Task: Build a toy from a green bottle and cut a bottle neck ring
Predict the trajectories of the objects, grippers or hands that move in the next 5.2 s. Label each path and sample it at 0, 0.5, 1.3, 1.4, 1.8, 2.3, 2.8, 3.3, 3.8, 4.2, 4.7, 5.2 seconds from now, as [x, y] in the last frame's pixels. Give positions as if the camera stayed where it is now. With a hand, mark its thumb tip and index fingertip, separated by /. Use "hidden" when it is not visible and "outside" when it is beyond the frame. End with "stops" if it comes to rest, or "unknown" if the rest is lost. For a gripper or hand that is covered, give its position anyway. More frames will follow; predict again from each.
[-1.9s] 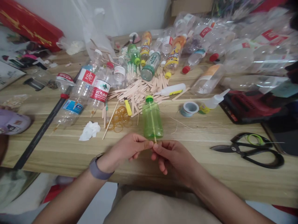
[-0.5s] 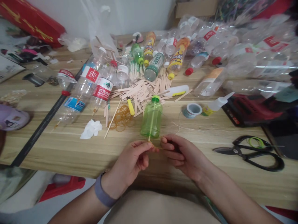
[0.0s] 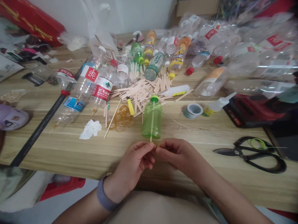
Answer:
green bottle toy with wooden shaft: [152, 119] [154, 119] [155, 120] [155, 120] [153, 120] [154, 121] [154, 121] [155, 124] [158, 124] [158, 114] [160, 115] [168, 114]
amber rubber band: [156, 145] [156, 146] [160, 150] [160, 149] [155, 146] [155, 146] [154, 146] [157, 151] [157, 152] [156, 146] [157, 143] [155, 141]
left hand: [158, 143]/[154, 151] [159, 145]/[155, 153] [160, 144]/[155, 151] [160, 144]/[156, 151] [160, 145]/[156, 154] [162, 149]/[156, 158] [158, 142]/[154, 156] [153, 141]/[148, 153] [155, 141]/[152, 155] [160, 142]/[154, 158] [157, 142]/[156, 152] [136, 142]/[130, 149]
right hand: [154, 149]/[161, 158] [155, 148]/[158, 156] [159, 147]/[158, 158] [158, 148]/[158, 157] [153, 147]/[154, 148] [152, 146]/[157, 153] [152, 144]/[157, 153] [165, 152]/[166, 155] [157, 162]/[155, 163] [151, 149]/[150, 157] [153, 145]/[151, 149] [160, 140]/[159, 144]

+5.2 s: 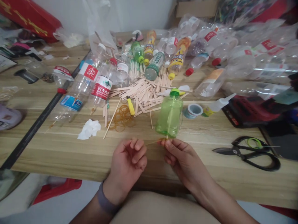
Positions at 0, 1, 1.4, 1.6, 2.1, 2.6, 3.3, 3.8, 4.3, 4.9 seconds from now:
green bottle toy with wooden shaft: [170, 114] [178, 117] [156, 116] [141, 115] [153, 126] [151, 124] [151, 119] stops
amber rubber band: [157, 141] [160, 145] [159, 143] [156, 148] [155, 150] [150, 146] [150, 144] [146, 142] [148, 154] [151, 148]
left hand: [138, 143]/[132, 150] [170, 146]/[168, 163] [165, 143]/[167, 152] [158, 138]/[160, 146] [156, 147]/[154, 159] [150, 141]/[151, 160] [154, 148]/[148, 158] [139, 142]/[135, 148] [150, 162]/[141, 179] [158, 152]/[159, 163]
right hand: [163, 141]/[161, 145] [156, 146]/[156, 154] [160, 145]/[159, 151] [162, 145]/[161, 149] [159, 154]/[176, 172] [146, 151]/[149, 159] [148, 144]/[150, 153] [149, 144]/[150, 151] [148, 150]/[150, 158] [151, 148]/[153, 156]

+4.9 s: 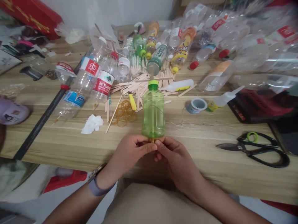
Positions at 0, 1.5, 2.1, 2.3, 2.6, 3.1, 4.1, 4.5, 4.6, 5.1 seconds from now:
green bottle toy with wooden shaft: [154, 111] [150, 114] [155, 116] [152, 115] [156, 112] [157, 113] [156, 117] [155, 118] [155, 118] [151, 118]
left hand: [160, 145]/[161, 156] [156, 141]/[151, 151] [155, 137]/[152, 158] [155, 138]/[151, 156] [156, 143]/[151, 151] [150, 140]/[150, 138] [154, 139]/[150, 148] [155, 137]/[148, 147] [155, 137]/[149, 147] [150, 139]/[149, 148]
right hand: [153, 141]/[154, 149] [154, 148]/[163, 162] [149, 144]/[151, 155] [148, 141]/[151, 154] [149, 138]/[155, 150] [150, 140]/[158, 150] [151, 140]/[153, 155] [148, 144]/[152, 157] [148, 144]/[151, 158] [148, 145]/[153, 158]

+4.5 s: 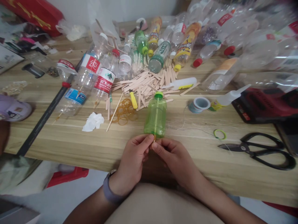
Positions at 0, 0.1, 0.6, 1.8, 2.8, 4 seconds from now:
green bottle toy with wooden shaft: [156, 117] [156, 117] [152, 117] [147, 113] [143, 121] [149, 119]
amber rubber band: [155, 140] [155, 140] [152, 141] [148, 139] [144, 145] [148, 141]
left hand: [156, 136]/[148, 146] [156, 136]/[149, 146] [151, 138]/[150, 146] [137, 141]/[142, 145] [135, 146]/[130, 157] [155, 144]/[146, 151]
right hand: [149, 143]/[152, 156] [149, 143]/[151, 157] [149, 144]/[154, 157] [149, 140]/[151, 151] [143, 149]/[147, 158] [151, 143]/[156, 154]

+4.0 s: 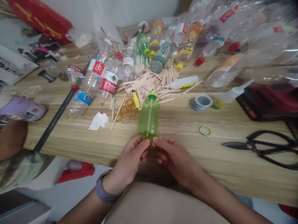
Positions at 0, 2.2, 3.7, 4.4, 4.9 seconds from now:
green bottle toy with wooden shaft: [149, 116] [144, 111] [141, 110] [143, 112] [143, 112]
amber rubber band: [149, 138] [149, 135] [152, 131] [157, 132] [157, 133]
left hand: [155, 140]/[147, 147] [143, 96]/[156, 106] [130, 96]/[150, 103] [133, 100]/[149, 103] [132, 99]/[149, 103]

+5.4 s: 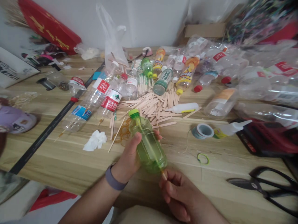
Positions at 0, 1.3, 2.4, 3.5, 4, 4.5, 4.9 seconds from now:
green bottle toy with wooden shaft: [148, 143] [149, 145] [149, 147] [147, 130] [143, 130] [149, 134] [158, 140]
green bottle neck ring on a string: [203, 159] [163, 141] [159, 133] [157, 128] [153, 128] [162, 134] [172, 141]
amber rubber band: [162, 171] [163, 173] [163, 176] [155, 156] hidden hidden hidden
left hand: [139, 130]/[156, 133] [140, 131]/[158, 134] [142, 132]/[158, 136] [140, 128]/[161, 135] [139, 128]/[152, 131] [149, 133]/[158, 135] [159, 141]/[166, 144]
right hand: [164, 180]/[158, 188] [165, 178]/[164, 186] [167, 172]/[158, 188] [154, 158]/[151, 170] [159, 159]/[157, 145] [167, 146]/[165, 136] [170, 145]/[167, 142]

